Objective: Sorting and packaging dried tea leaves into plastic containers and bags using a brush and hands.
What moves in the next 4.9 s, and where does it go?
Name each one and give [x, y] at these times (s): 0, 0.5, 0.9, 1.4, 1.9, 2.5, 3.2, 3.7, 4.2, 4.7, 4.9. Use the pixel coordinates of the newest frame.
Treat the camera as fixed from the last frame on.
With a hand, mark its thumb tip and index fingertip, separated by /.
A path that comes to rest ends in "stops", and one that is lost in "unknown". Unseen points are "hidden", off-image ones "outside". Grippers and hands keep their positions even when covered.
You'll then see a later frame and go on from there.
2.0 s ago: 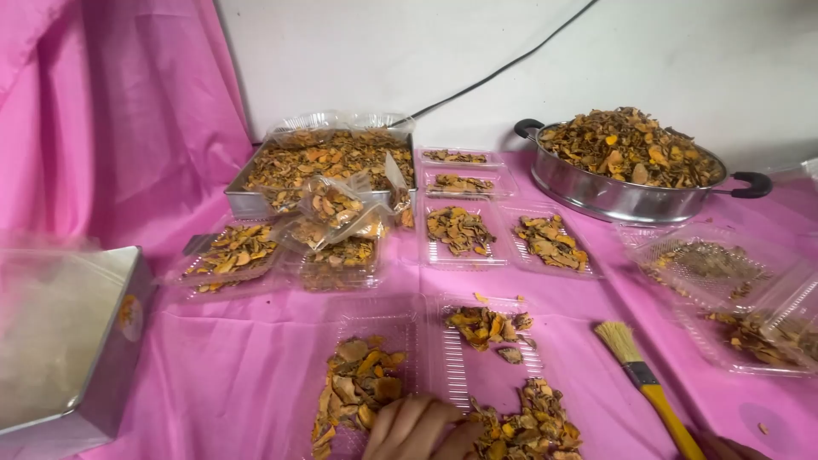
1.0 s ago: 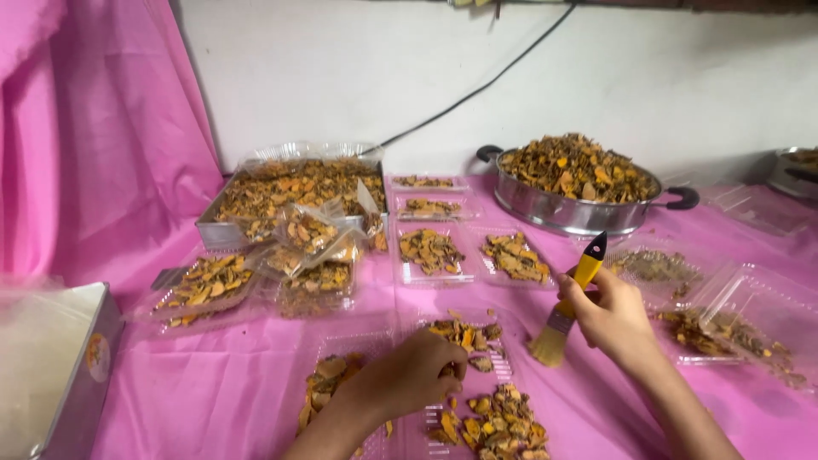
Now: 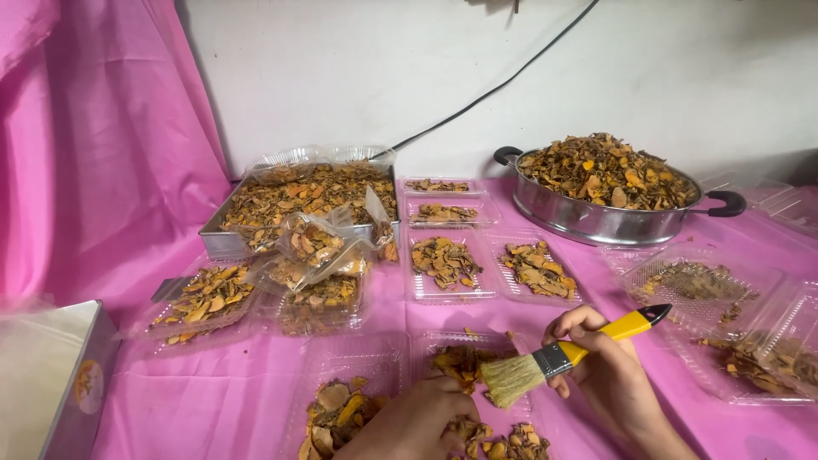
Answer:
yellow-handled paintbrush: [575, 351] [559, 351] [560, 382] [562, 369] [568, 358] [559, 371] [568, 364] [561, 370] [593, 350] [599, 350] [591, 371]
small dried brown slice: hidden [461, 376] [465, 375] [463, 377] [460, 380] [457, 378] [462, 377] [459, 376] [435, 365] hidden hidden
left hand: [462, 444]/[477, 421] [464, 385]/[465, 369] [467, 384]/[469, 368] [458, 382]/[463, 367] [458, 390]/[465, 371] [458, 386]/[465, 363] [468, 387]/[469, 366] [459, 385]/[464, 360] [431, 370]/[440, 350] [443, 380]/[454, 336] outside/[491, 440]
right hand: [574, 335]/[561, 339] [564, 346]/[544, 346] [568, 375]/[545, 381] [563, 370]/[538, 363] [568, 356]/[541, 347] [568, 375]/[542, 363] [580, 365]/[560, 348] [574, 367]/[551, 353] [600, 344]/[572, 339] [603, 345]/[575, 340] [600, 370]/[568, 368]

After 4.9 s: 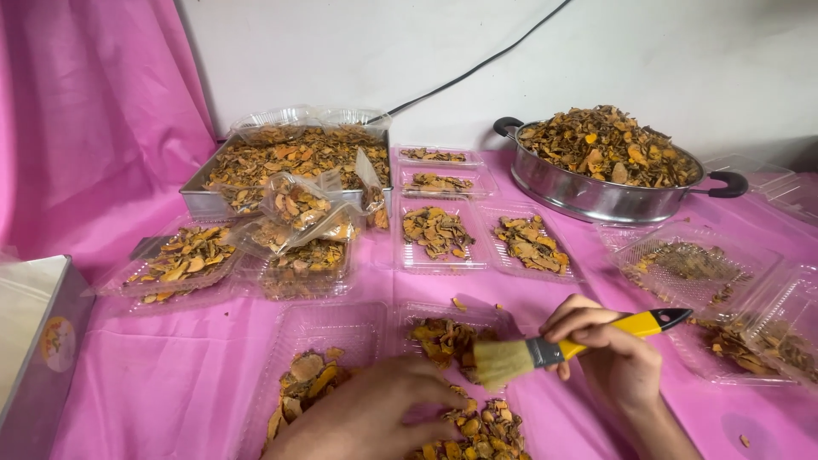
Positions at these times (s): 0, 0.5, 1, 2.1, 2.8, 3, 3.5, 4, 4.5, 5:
yellow-handled paintbrush: [578, 344] [573, 357] [558, 352] [575, 322] [570, 331] [576, 332] [566, 349] [562, 355] [572, 358] [571, 360]
left hand: [464, 436]/[473, 408] outside/[462, 448] [460, 378]/[467, 375] [437, 364]/[442, 330] outside [459, 385]/[461, 377] [445, 379]/[450, 386] [459, 391]/[462, 398] [461, 391]/[464, 394] [448, 363]/[448, 360]
right hand: [586, 344]/[554, 341] [578, 356]/[547, 358] [565, 351]/[536, 353] [582, 323]/[558, 312] [575, 330]/[550, 327] [586, 330]/[560, 328] [572, 354]/[550, 353] [577, 359]/[553, 359] [595, 359]/[564, 360] [584, 363]/[561, 366]

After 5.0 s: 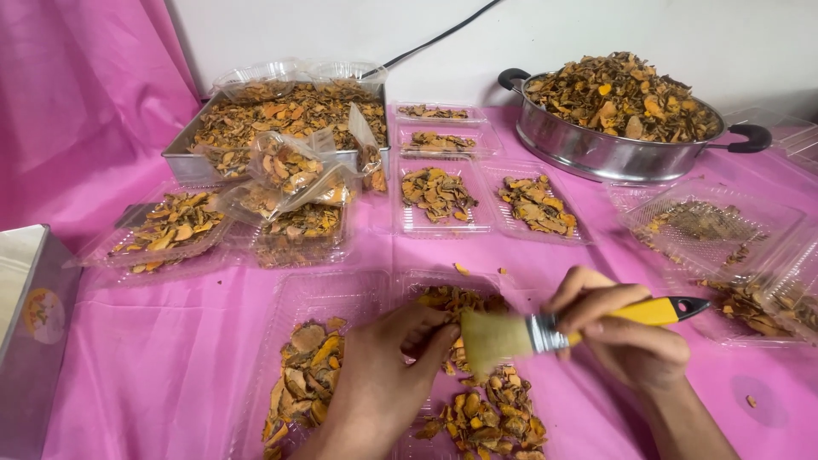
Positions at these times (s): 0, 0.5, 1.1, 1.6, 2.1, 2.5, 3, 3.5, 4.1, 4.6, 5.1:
yellow-handled paintbrush: [582, 326] [607, 272] [595, 301] [599, 313] [587, 317] [586, 316] [612, 317] [601, 318] [588, 328] [583, 323] [593, 303]
left hand: [451, 330]/[451, 326] [444, 320]/[447, 308] [490, 455]/[488, 420] [461, 363]/[458, 357] [463, 359]/[456, 356] [463, 358]/[464, 354] [459, 348]/[461, 342] [496, 458]/[489, 424] [464, 347]/[462, 339] [456, 338]/[461, 325] [501, 420]/[511, 392]
right hand: [595, 329]/[571, 332] [615, 283]/[602, 265] [600, 306]/[571, 300] [618, 315]/[584, 313] [592, 324]/[567, 318] [592, 321]/[566, 312] [650, 310]/[615, 314] [634, 310]/[602, 315] [609, 324]/[579, 330] [600, 324]/[571, 323] [611, 301]/[583, 299]

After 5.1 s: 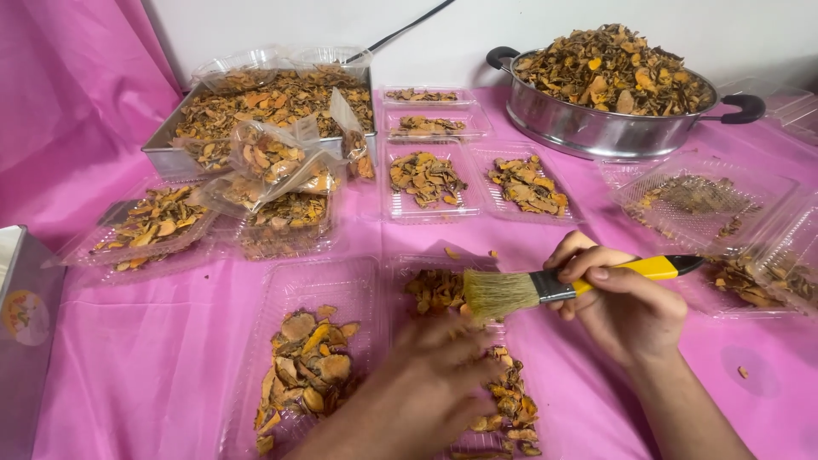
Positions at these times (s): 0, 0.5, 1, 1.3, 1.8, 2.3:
yellow-handled paintbrush: [579, 281] [576, 291] [567, 304] [566, 309] [569, 296] [550, 315]
left hand: [491, 402]/[500, 374] [464, 435]/[473, 427] [448, 344]/[443, 318] [442, 333]/[443, 321] [444, 334]/[443, 320] [432, 335]/[450, 312]
right hand: [597, 279]/[569, 278] [591, 291]/[565, 290] [582, 301]/[553, 309] [585, 307]/[558, 311] [586, 293]/[553, 296] [567, 308]/[538, 315]

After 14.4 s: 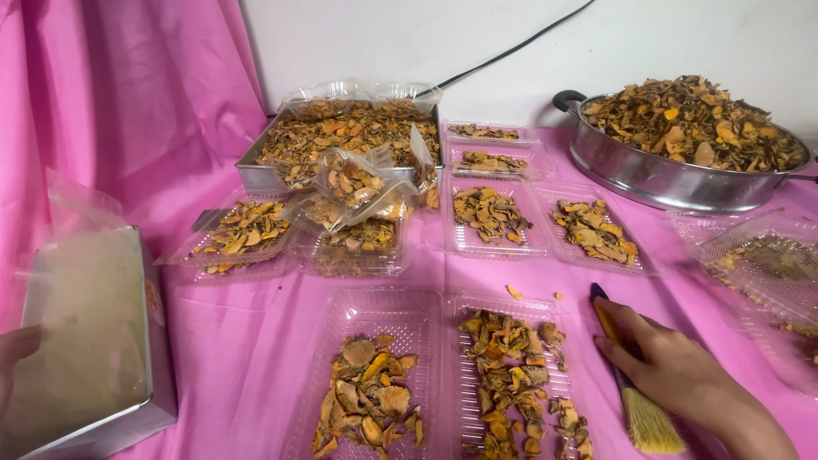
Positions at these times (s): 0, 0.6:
empty clear plastic bag: [84, 300] [112, 296]
left hand: [45, 330]/[75, 343] [91, 303]/[92, 301]

